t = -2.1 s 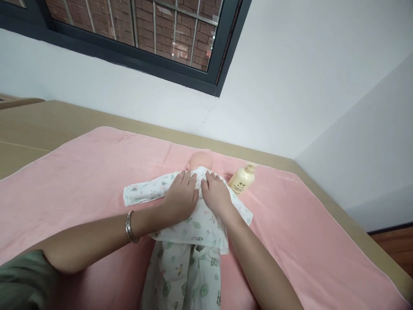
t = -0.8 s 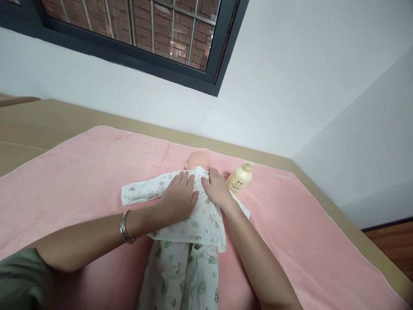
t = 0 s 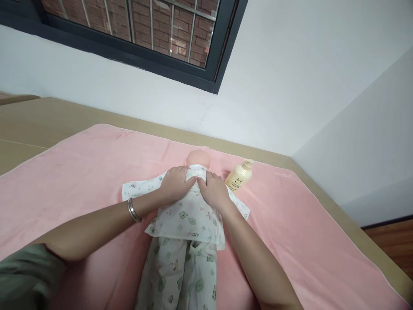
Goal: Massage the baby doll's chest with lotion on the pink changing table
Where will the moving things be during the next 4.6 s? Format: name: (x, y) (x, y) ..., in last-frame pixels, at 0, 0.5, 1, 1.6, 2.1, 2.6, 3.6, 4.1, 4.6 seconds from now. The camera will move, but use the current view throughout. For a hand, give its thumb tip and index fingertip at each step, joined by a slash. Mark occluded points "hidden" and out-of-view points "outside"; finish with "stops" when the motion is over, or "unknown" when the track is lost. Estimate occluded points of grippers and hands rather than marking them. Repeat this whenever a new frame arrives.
left hand: (195, 176)/(189, 176) (193, 181)/(191, 172) (194, 176)/(190, 176) (195, 178)/(190, 176) (193, 178)/(192, 175) (192, 174)/(190, 174) (192, 173)/(193, 168) (195, 180)/(193, 169) (195, 186)/(193, 171)

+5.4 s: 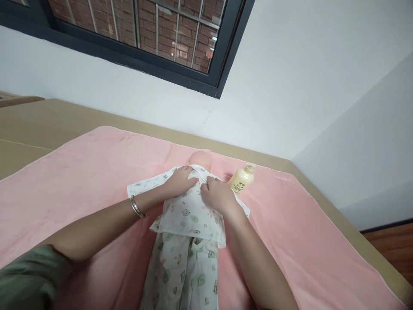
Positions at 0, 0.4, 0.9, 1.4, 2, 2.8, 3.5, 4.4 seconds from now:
left hand: (196, 176)/(196, 174) (200, 195)/(200, 180) (193, 177)/(196, 170) (190, 177)/(195, 170) (192, 177)/(195, 172) (231, 149)/(237, 160) (206, 164)/(218, 174) unknown
right hand: (205, 182)/(205, 184) (205, 175)/(206, 177) (205, 177)/(205, 176) (197, 179)/(194, 169) (187, 185)/(190, 172) (253, 169)/(253, 157) (245, 166)/(243, 161) (127, 266)/(123, 225)

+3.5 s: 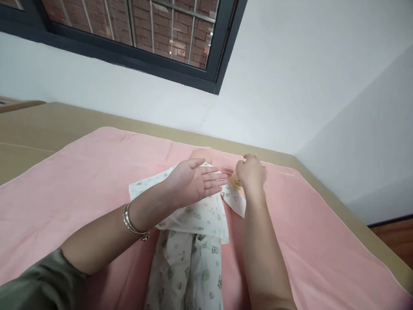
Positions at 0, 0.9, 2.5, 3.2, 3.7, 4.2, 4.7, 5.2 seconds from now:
right hand: (246, 161)/(244, 156) (126, 260)/(119, 220) unknown

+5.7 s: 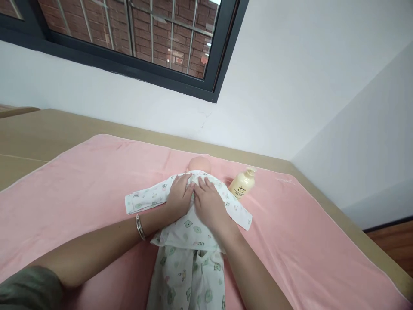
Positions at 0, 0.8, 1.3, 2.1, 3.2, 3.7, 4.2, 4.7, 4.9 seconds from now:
left hand: (190, 181)/(194, 174) (193, 183)/(194, 174) (197, 192)/(195, 181) (194, 183)/(192, 180) (193, 183)/(192, 177) (195, 191)/(192, 180) (196, 192)/(194, 181) (195, 191)/(193, 180) (196, 195)/(195, 183)
right hand: (197, 190)/(194, 180) (204, 182)/(210, 176) (203, 184)/(210, 176) (202, 189)/(205, 181) (201, 183)/(205, 183) (202, 186)/(206, 178) (202, 190)/(206, 180) (202, 191)/(206, 182) (203, 188)/(208, 179)

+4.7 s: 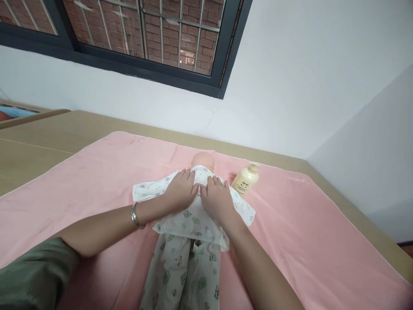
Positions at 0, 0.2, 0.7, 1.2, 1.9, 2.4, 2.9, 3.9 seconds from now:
right hand: (203, 183)/(209, 176) (204, 181)/(211, 173) (206, 180)/(210, 173) (206, 183)/(205, 176) (205, 180)/(208, 170) (205, 184)/(207, 178) (205, 181)/(209, 173) (207, 183)/(205, 192)

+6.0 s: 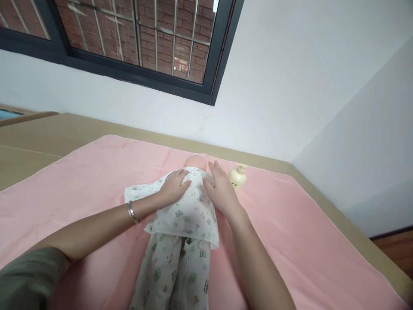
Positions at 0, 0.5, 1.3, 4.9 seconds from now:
left hand: (190, 179)/(190, 172) (217, 150)/(224, 155) (207, 165)/(207, 174) unknown
right hand: (205, 177)/(208, 162) (245, 166)/(245, 155) (238, 167)/(234, 161) (116, 246)/(139, 184)

